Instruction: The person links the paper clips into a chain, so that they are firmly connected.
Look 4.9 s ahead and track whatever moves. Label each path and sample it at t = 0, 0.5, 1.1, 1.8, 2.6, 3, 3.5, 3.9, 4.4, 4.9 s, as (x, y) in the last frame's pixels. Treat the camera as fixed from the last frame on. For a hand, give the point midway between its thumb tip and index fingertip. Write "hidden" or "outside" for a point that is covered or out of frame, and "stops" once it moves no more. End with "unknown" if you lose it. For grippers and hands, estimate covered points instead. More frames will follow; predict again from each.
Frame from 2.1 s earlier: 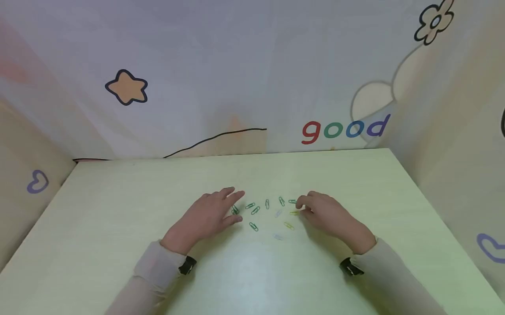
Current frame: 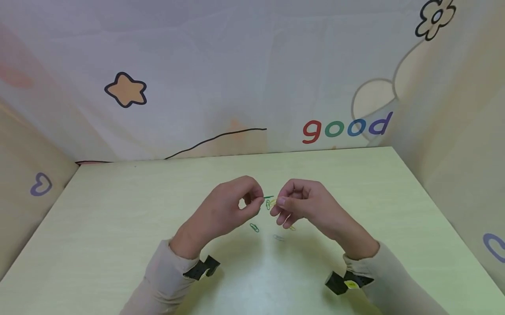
yellow paper clip: (274, 203) (280, 195) (276, 207) hidden hidden hidden hidden hidden hidden hidden
green paper clip: (237, 215) (237, 215) (237, 215) (237, 215) (237, 215) hidden hidden hidden hidden (249, 198)
left hand: (260, 199) (262, 202) (257, 199) (260, 201) (244, 208) (235, 213) (234, 214) (235, 220) (241, 206) (253, 194)
right hand: (279, 200) (285, 192) (283, 210) (280, 210) (286, 202) (284, 205) (282, 207) (281, 208) (284, 208) (280, 212)

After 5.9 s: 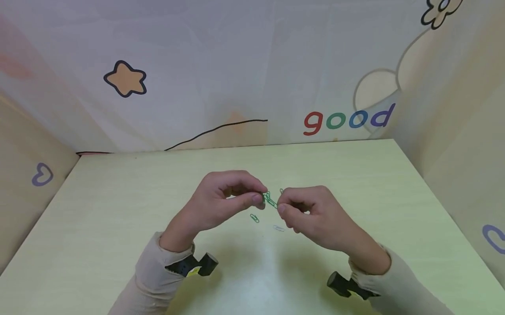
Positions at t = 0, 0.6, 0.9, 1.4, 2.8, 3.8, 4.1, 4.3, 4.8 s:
green paper clip: (272, 202) (276, 206) (280, 206) (280, 195) (291, 205) hidden hidden hidden hidden
yellow paper clip: hidden hidden hidden hidden (292, 213) (305, 195) (304, 195) (304, 198) hidden
green paper clip: (264, 196) (273, 201) (268, 195) (268, 188) (278, 189) (294, 170) (292, 172) (293, 173) (283, 191)
white paper clip: (279, 228) (279, 228) (279, 228) (279, 228) (279, 228) hidden hidden hidden (265, 194)
left hand: (264, 195) (269, 194) (266, 187) (263, 182) (272, 186) (271, 236) (274, 243) (274, 245) (266, 196)
right hand: (282, 211) (289, 214) (295, 212) (289, 204) (286, 194) (301, 180) (301, 182) (301, 182) (294, 199)

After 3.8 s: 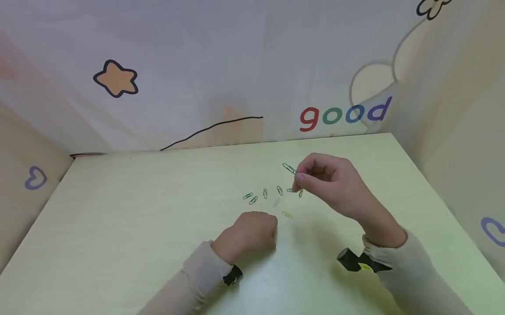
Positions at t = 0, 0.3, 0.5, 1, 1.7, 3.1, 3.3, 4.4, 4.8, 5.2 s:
yellow paper clip: (301, 193) (299, 194) (300, 196) hidden hidden (276, 214) (282, 212) (310, 199) stops
green paper clip: (289, 168) (287, 171) (288, 171) (278, 190) (271, 203) (271, 196) (271, 192) hidden hidden hidden
white paper clip: hidden hidden hidden (260, 194) (261, 199) (266, 194) (263, 190) (293, 169) stops
left hand: (268, 235) (271, 241) (272, 243) (261, 195) (259, 196) (260, 191) (258, 188) (250, 191) (247, 201) (246, 205)
right hand: (296, 179) (296, 180) (296, 180) (289, 198) (286, 211) (270, 200) (273, 195) (303, 176) stops

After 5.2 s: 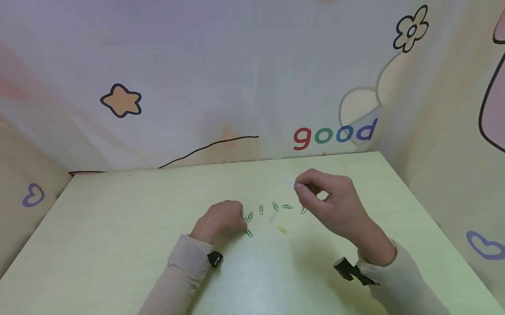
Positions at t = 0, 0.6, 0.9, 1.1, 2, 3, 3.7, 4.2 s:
yellow paper clip: (304, 210) (300, 212) (297, 216) (295, 221) (292, 224) hidden hidden hidden
white paper clip: (287, 182) (286, 185) (281, 192) (280, 194) (277, 194) (284, 206) stops
green paper clip: (247, 212) (251, 203) (258, 197) (260, 195) (257, 184) (271, 198) (281, 214) (281, 200)
left hand: (242, 220) (248, 206) (257, 202) (260, 202) (258, 188) (269, 203) (279, 216) (278, 204)
right hand: (297, 188) (295, 192) (289, 196) (287, 200) (286, 201) (297, 211) (302, 215) (300, 217)

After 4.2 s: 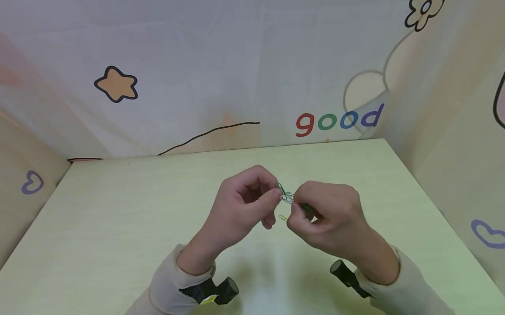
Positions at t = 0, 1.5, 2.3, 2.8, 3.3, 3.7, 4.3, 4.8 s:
green paper clip: hidden hidden (318, 210) (301, 208) hidden hidden hidden hidden
yellow paper clip: hidden (298, 230) (315, 217) (295, 215) (266, 218) (288, 213) (321, 205) hidden
white paper clip: (287, 199) (291, 196) (295, 195) (287, 197) (274, 200) hidden hidden hidden
green paper clip: (282, 190) (286, 193) (277, 196) (274, 192) (273, 192) (271, 187) (283, 171) (280, 174)
green paper clip: (250, 206) (250, 206) (250, 206) (250, 206) (250, 206) (250, 206) (250, 206) (250, 196)
left hand: (279, 194) (279, 199) (264, 197) (264, 192) (268, 192) (263, 187) (261, 184) (254, 200)
right hand: (301, 207) (298, 208) (309, 197) (296, 202) (273, 198) (284, 194) (291, 177) (290, 179)

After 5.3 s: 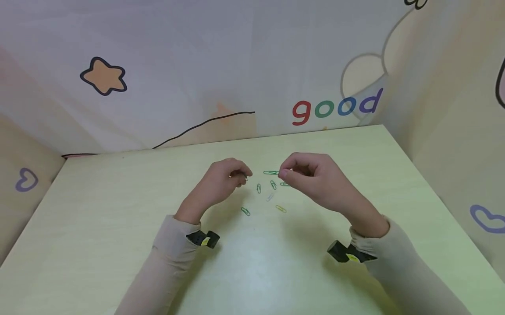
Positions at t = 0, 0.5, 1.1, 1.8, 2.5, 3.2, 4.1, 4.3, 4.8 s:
green paper clip: (271, 172) (267, 176) (269, 174) (278, 171) (273, 186) hidden hidden hidden hidden
green paper clip: (246, 179) (256, 166) (262, 169) (264, 173) (265, 182) (266, 182) (286, 160) stops
left hand: (251, 176) (262, 159) (264, 163) (263, 164) (264, 171) (263, 170) (272, 193) (270, 195) (267, 200)
right hand: (282, 177) (279, 180) (281, 179) (289, 173) (264, 188) (277, 185) (298, 166) stops

